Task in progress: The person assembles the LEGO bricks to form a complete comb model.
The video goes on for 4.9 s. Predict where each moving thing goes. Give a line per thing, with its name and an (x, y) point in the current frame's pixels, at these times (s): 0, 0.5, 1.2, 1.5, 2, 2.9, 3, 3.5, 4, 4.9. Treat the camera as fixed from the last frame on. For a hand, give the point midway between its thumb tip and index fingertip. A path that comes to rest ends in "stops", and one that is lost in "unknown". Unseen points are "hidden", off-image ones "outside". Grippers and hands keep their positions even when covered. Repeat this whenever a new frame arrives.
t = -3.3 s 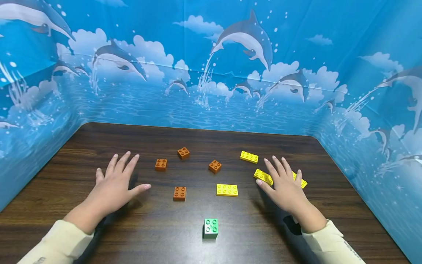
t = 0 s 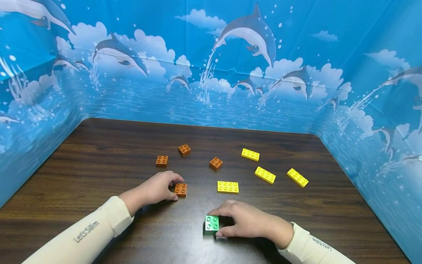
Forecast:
brown 2x2 LEGO brick: (181, 190) (181, 190) (189, 188) (193, 191) (200, 201) (211, 216) (211, 216) (213, 219) stops
left hand: (176, 191) (176, 190) (183, 189) (188, 192) (195, 203) (204, 219) (205, 220) (206, 223) stops

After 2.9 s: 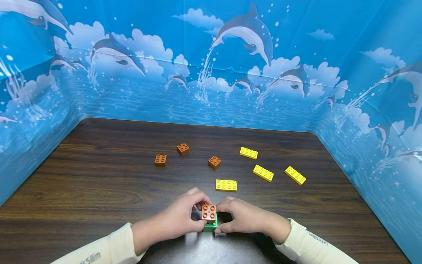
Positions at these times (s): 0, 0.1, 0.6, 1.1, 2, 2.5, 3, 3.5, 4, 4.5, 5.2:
right hand: (209, 225) (209, 226) (208, 225) (208, 224) (211, 220) (211, 220) (210, 220) (210, 214) (218, 190) stops

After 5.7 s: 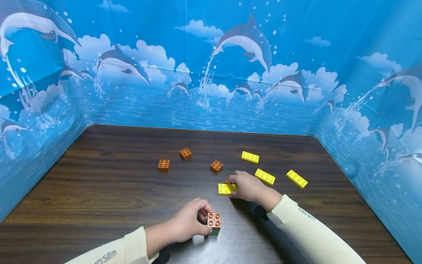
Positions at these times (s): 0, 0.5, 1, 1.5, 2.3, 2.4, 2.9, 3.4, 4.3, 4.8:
yellow 2x4 LEGO plate: (228, 189) (228, 189) (228, 189) (225, 193) (223, 203) (222, 204) (222, 210) (221, 217) stops
right hand: (222, 191) (223, 191) (222, 191) (220, 194) (217, 204) (216, 206) (216, 212) (215, 219) stops

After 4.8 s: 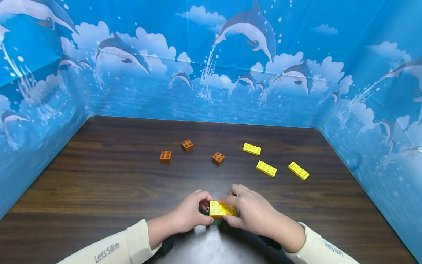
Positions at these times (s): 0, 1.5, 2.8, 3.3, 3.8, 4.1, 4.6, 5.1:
left hand: (209, 216) (211, 211) (181, 165) (164, 153) (160, 150) (161, 151) (162, 153) (162, 156)

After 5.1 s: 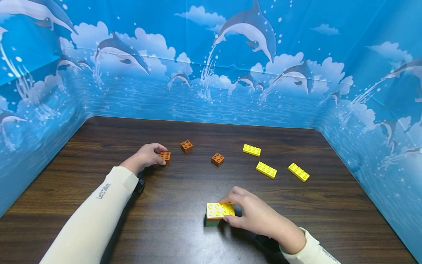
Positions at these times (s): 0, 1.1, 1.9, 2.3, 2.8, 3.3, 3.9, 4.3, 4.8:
brown 2x2 LEGO brick: (166, 157) (179, 154) (196, 171) (204, 185) (211, 199) (213, 204) stops
left hand: (161, 157) (174, 155) (192, 171) (200, 185) (207, 201) (211, 206) (211, 208) stops

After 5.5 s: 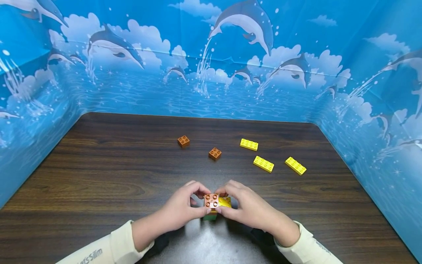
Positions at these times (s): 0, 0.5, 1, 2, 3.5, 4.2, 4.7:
right hand: (211, 203) (211, 202) (211, 202) (246, 162) (261, 160) (260, 164) (258, 162)

